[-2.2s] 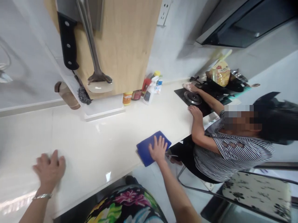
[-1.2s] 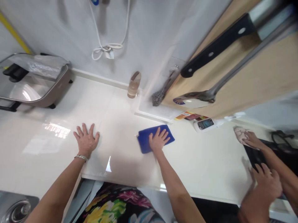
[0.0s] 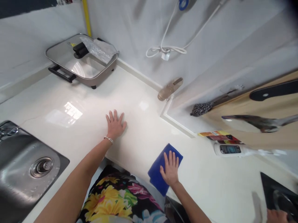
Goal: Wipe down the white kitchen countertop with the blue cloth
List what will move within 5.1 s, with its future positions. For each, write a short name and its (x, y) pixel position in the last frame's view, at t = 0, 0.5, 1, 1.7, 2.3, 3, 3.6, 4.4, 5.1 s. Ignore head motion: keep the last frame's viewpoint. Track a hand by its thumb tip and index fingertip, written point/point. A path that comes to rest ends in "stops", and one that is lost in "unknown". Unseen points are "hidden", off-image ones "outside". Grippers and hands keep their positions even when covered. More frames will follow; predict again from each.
blue cloth: (165, 168) (144, 129) (146, 112) (138, 127) stops
left hand: (125, 123)/(123, 114) (124, 123)/(122, 114) (123, 123)/(122, 113) (121, 123)/(121, 114) (145, 128)/(148, 121) (138, 123)/(136, 115) (136, 124)/(130, 117) (136, 122)/(133, 120) (141, 119)/(136, 117)
right hand: (161, 165)/(164, 153) (141, 126)/(144, 117) (143, 109)/(146, 101) (135, 123)/(139, 114) (159, 170)/(164, 163) stops

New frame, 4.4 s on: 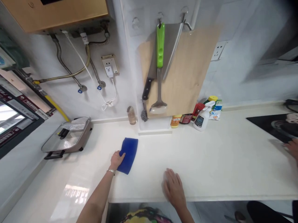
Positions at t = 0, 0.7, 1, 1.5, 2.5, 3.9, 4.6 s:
blue cloth: (127, 155) (128, 155) (127, 155) (126, 154) hidden (124, 126) (107, 141)
left hand: (124, 153)/(122, 153) (127, 148)/(124, 149) (128, 146)/(124, 147) (131, 143)/(129, 142) unknown

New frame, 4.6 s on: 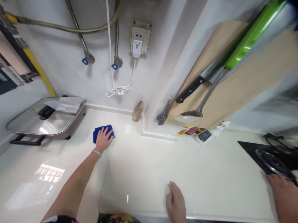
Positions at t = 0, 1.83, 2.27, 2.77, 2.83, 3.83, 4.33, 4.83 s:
blue cloth: (103, 134) (95, 116) (96, 118) (112, 119) (113, 120) (157, 151) (166, 146) (176, 152)
left hand: (113, 137)/(114, 131) (103, 119)/(102, 113) (105, 119)/(102, 113) (122, 121)/(119, 114) (122, 122)/(120, 115) (165, 161)/(166, 150) (174, 155)/(176, 146) (184, 164)/(187, 154)

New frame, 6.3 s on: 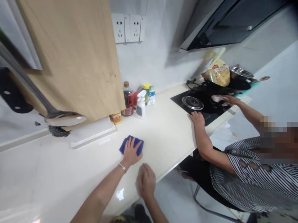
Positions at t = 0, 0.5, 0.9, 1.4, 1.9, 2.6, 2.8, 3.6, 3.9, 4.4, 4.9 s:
blue cloth: (132, 146) (130, 166) (135, 163) (155, 148) (107, 148) (105, 183) (133, 179) (159, 173) (132, 196) (102, 218) outside
left hand: (141, 153)/(141, 142) (106, 177)/(105, 166) outside outside outside outside unknown
right hand: (144, 176)/(142, 166) (139, 172)/(138, 162) (132, 168)/(130, 158) (149, 149)/(150, 141) (100, 152)/(103, 143) (100, 196)/(96, 183) (128, 188)/(124, 175) (156, 179)/(156, 167) (129, 208)/(129, 190) outside/(96, 210) outside

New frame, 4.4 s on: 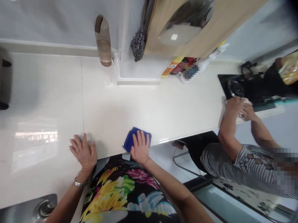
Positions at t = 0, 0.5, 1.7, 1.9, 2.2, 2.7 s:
blue cloth: (137, 141) (103, 151) (86, 127) (89, 126) (100, 126) (104, 103)
left hand: (92, 143)/(84, 135) (39, 172)/(40, 161) (85, 137)/(88, 128) (97, 122)/(91, 113) (112, 124)/(104, 115) (116, 103)/(111, 94)
right hand: (131, 148)/(133, 135) (99, 162)/(96, 147) (135, 130)/(135, 120) (148, 133)/(149, 124) (151, 134)/(153, 125) (151, 134)/(152, 125)

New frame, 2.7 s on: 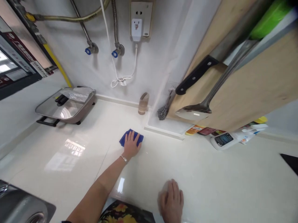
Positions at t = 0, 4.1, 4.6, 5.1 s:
blue cloth: (131, 139) (59, 139) (45, 139) (82, 137)
left hand: (140, 143)/(139, 134) (69, 137)/(66, 132) (56, 132)/(47, 132) (93, 137)/(89, 130)

